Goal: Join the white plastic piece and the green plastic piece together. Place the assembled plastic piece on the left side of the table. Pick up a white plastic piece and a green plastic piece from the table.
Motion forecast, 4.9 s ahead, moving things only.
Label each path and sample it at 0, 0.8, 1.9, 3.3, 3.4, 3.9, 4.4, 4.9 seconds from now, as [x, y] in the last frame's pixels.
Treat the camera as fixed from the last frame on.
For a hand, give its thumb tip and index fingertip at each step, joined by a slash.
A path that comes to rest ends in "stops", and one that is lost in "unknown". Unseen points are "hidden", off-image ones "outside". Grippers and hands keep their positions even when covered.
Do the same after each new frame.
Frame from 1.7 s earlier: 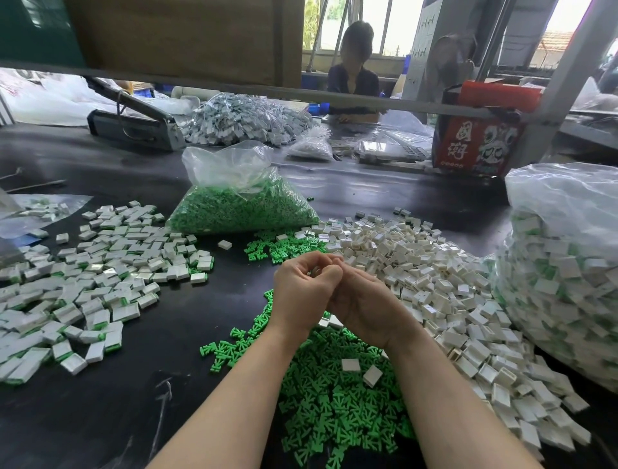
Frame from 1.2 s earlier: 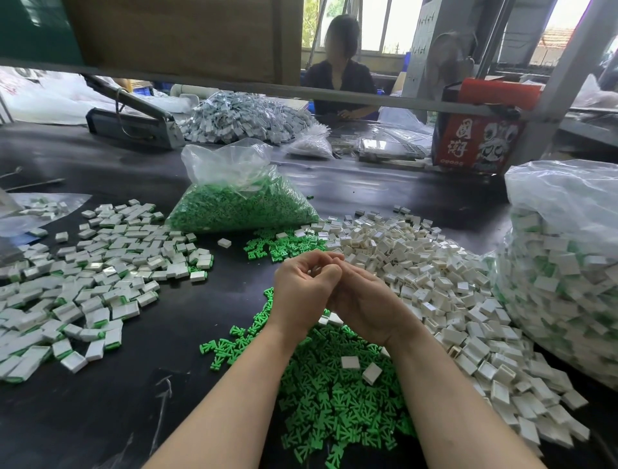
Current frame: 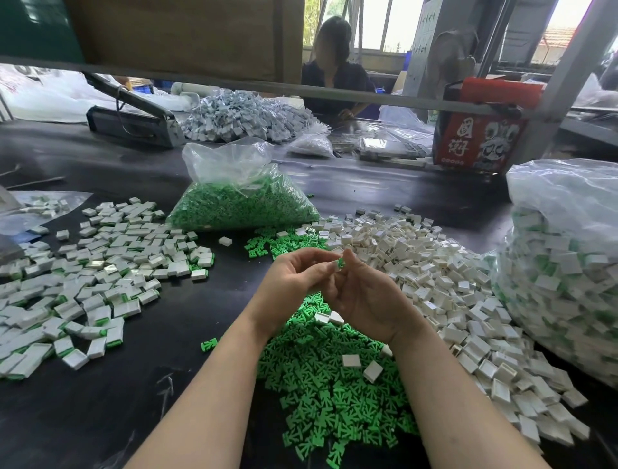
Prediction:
left hand: [332, 266]/[341, 261] [327, 257]/[333, 259] [334, 259]/[337, 259] [336, 263]/[342, 264] [335, 264]/[342, 264] [332, 277]/[332, 280] [331, 261]/[333, 265] [323, 260]/[329, 265]
right hand: [342, 251]/[323, 272] [332, 250]/[334, 270] [339, 245]/[317, 269] [345, 249]/[324, 268] [344, 250]/[323, 266] [330, 263]/[312, 274] [337, 253]/[319, 265] [334, 252]/[332, 272]

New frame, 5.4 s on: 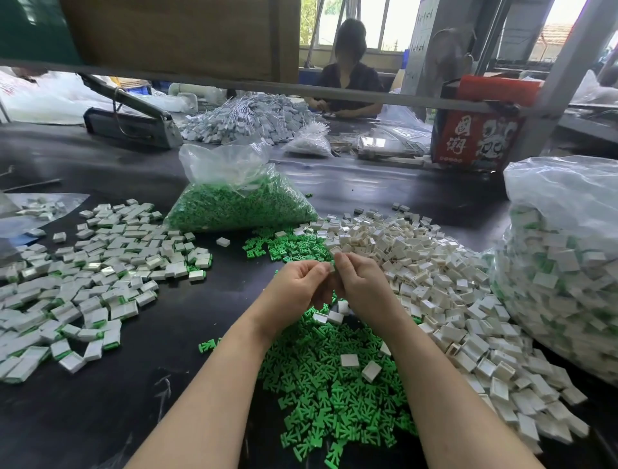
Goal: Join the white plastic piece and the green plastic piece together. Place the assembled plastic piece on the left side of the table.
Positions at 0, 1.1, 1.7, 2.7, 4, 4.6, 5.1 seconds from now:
small white plastic housing: hidden hidden hidden hidden [325, 267] [324, 329] [310, 459]
left hand: [327, 263]/[338, 288] [324, 269]/[326, 286] [323, 271]/[322, 292] [330, 271]/[332, 293] [336, 274]/[331, 290] [305, 256]/[302, 276] [303, 270]/[313, 255]
right hand: [334, 252]/[334, 280] [331, 256]/[333, 284] [326, 262]/[327, 290] [330, 264]/[329, 293] [336, 266]/[330, 274] [325, 334]/[315, 334] [329, 291]/[319, 282]

